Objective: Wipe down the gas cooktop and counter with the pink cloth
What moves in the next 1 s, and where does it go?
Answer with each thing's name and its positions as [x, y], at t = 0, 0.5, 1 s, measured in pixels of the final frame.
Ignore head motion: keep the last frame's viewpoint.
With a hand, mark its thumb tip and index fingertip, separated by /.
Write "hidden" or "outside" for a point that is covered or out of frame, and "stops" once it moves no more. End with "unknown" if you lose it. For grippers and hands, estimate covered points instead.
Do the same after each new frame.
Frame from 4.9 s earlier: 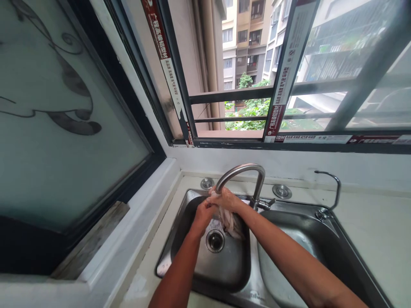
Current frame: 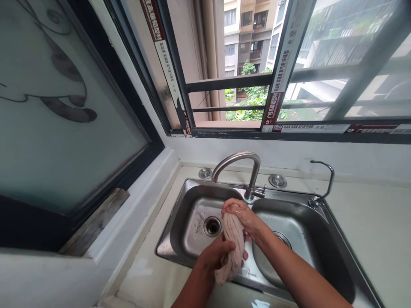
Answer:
pink cloth: [232, 245] [231, 248] [253, 260]
left hand: [234, 246]/[243, 238] [243, 234]/[236, 232] [247, 272]/[269, 267]
right hand: [225, 211]/[223, 210] [220, 215]/[219, 217] [261, 222]/[237, 215]

